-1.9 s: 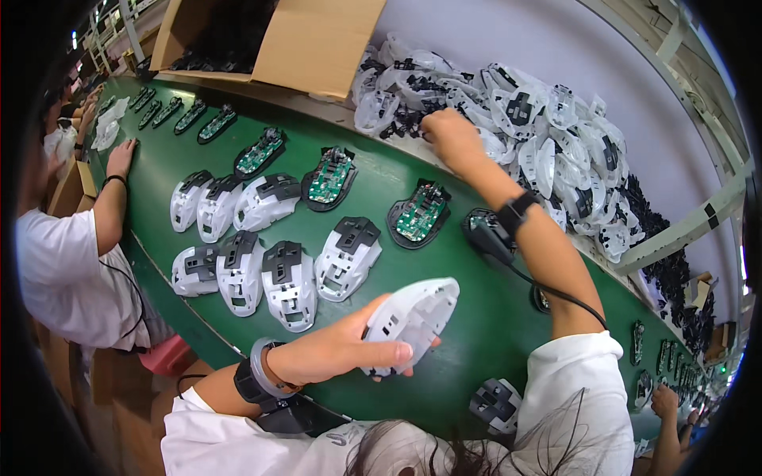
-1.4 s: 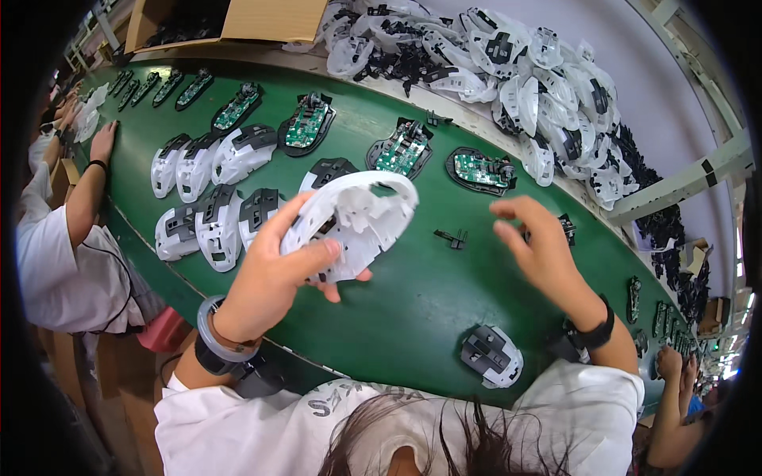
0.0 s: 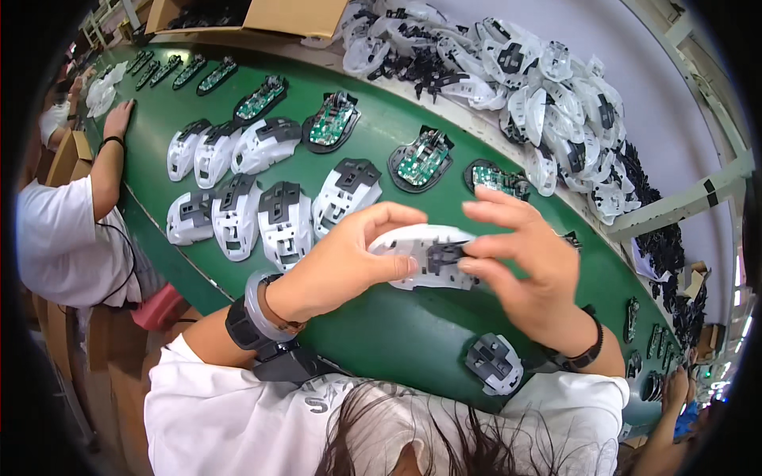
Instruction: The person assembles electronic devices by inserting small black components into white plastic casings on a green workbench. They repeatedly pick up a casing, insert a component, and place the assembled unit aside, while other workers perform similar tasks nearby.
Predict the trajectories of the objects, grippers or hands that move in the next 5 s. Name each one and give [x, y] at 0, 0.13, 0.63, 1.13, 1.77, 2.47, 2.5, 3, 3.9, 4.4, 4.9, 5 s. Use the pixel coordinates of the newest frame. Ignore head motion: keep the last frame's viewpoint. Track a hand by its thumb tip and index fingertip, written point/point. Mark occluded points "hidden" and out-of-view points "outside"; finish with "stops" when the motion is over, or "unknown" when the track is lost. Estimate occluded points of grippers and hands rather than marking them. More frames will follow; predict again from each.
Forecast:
white and gray mouse casing: [426, 256] [439, 238] [411, 242] [397, 248] [392, 262] [439, 246] [450, 243] [433, 236] [403, 224] [420, 222] [435, 242] [440, 233]
small black button insert: [445, 255] [441, 246] [408, 241] [401, 245] [398, 259] [434, 247] [444, 252] hidden hidden hidden hidden hidden
small black button insert: hidden hidden hidden hidden hidden hidden hidden hidden [503, 282] [492, 257] [469, 208] [433, 226]
left hand: [414, 271]/[418, 230] [420, 239]/[435, 198] [404, 255]/[413, 198] [381, 255]/[406, 206] [383, 261]/[386, 220] [421, 222]/[448, 209] [435, 238]/[456, 208] [423, 278]/[427, 180] [369, 197]/[384, 188] [406, 210]/[422, 188] [395, 247]/[436, 205] [411, 270]/[438, 199]
right hand: [473, 246]/[483, 228] [460, 259]/[469, 243] [439, 261]/[446, 244] [413, 264]/[426, 201] [679, 236]/[682, 228] [630, 237]/[629, 237] [633, 240]/[631, 238] [665, 260]/[670, 249] [521, 292]/[521, 273] [454, 260]/[438, 231] [481, 231]/[493, 209] [465, 243]/[486, 222]

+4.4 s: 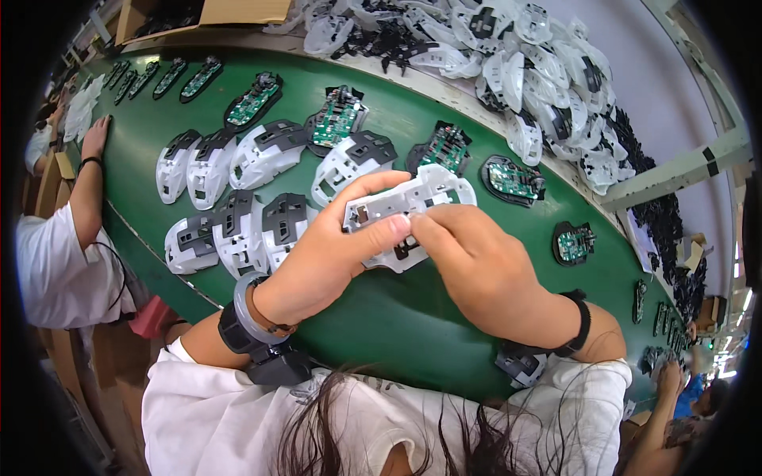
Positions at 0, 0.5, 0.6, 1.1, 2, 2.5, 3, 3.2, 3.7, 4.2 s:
white and gray mouse casing: [407, 217] [424, 237] [428, 228] [378, 210] [354, 217] [341, 219] [335, 217] [332, 231] [336, 254] [361, 227]
small black button insert: [483, 241] [455, 200] [420, 222] [387, 221] [360, 214] [340, 218] [346, 234] [348, 240] hidden hidden
left hand: [392, 206]/[405, 181] [384, 249]/[421, 197] [402, 270]/[423, 191] [397, 264]/[361, 161] [353, 239]/[360, 171] [340, 236]/[356, 176] [333, 231]/[351, 184] [334, 247]/[351, 196] [352, 315]/[372, 196] [338, 255]/[350, 173]
right hand: [445, 250]/[426, 224] [469, 221]/[479, 200] [454, 236]/[473, 214] [410, 236]/[420, 210] [394, 232]/[380, 199] [363, 232]/[364, 200] [356, 258]/[324, 227] [353, 296]/[317, 274] [432, 237]/[435, 215] [461, 251]/[445, 219]

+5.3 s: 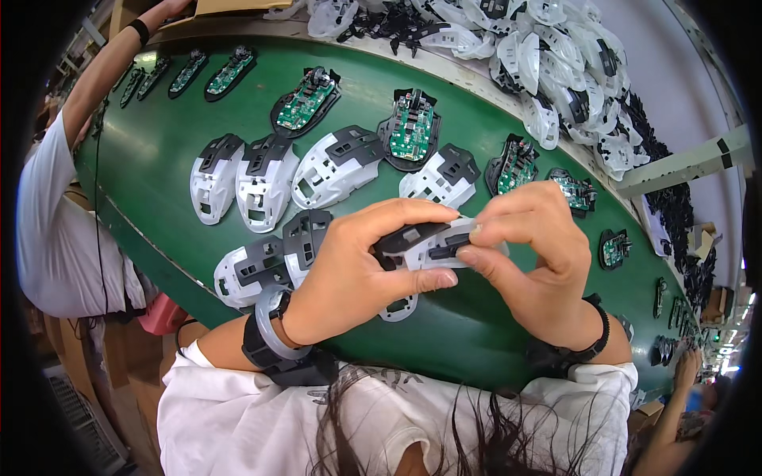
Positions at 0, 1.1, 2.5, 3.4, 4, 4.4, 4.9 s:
white and gray mouse casing: hidden [510, 305] [354, 245] [387, 221] [380, 217] [380, 228] [294, 219]
small black button insert: hidden hidden hidden [385, 197] [355, 208] [350, 223] hidden
left hand: [447, 289]/[450, 219] [386, 341]/[448, 267] [339, 285]/[365, 225] [334, 195]/[374, 172] [339, 230]/[358, 149] [335, 242]/[347, 172] [331, 238]/[340, 168]
right hand: [471, 249]/[482, 240] [519, 347]/[528, 284] [414, 45]/[409, 42] [421, 220]/[422, 189] [390, 226]/[388, 201] [389, 245]/[388, 223] [344, 266]/[339, 226]

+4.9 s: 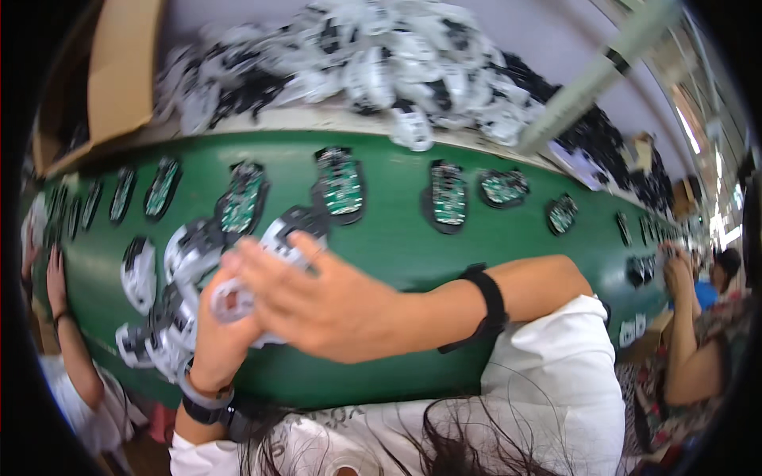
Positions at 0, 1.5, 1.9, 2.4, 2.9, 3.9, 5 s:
white and gray mouse casing: [244, 303] [252, 295] [296, 277] [264, 270] [270, 283] hidden hidden
white and gray mouse casing: [294, 232] [294, 232] [294, 232] [294, 232] [294, 232] [294, 232] [207, 281]
black side button piece: hidden hidden [305, 276] [296, 271] [283, 292] hidden hidden
left hand: [272, 309]/[259, 254] [241, 311]/[245, 263] [311, 302]/[303, 243] [291, 315]/[261, 245] [284, 322]/[263, 250] [193, 291]/[195, 247] [218, 295]/[216, 234]
right hand: [289, 325]/[272, 299] [573, 162]/[573, 147] [326, 275]/[303, 256] [310, 283]/[300, 255] [287, 295]/[287, 243] [289, 147]/[268, 131] [244, 289]/[247, 266]

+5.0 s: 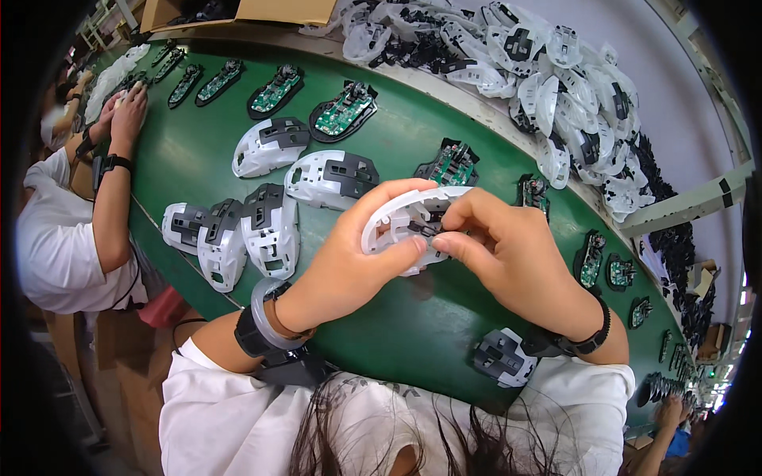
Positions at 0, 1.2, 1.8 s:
white and gray mouse casing: [417, 226] [400, 240] [402, 244]
small black button insert: [432, 223] [407, 238] [413, 245]
left hand: [427, 244]/[433, 187] [396, 257]/[412, 204] [400, 260]/[414, 212]
right hand: [445, 248]/[455, 229] [436, 256]/[439, 243] [443, 264]/[442, 250]

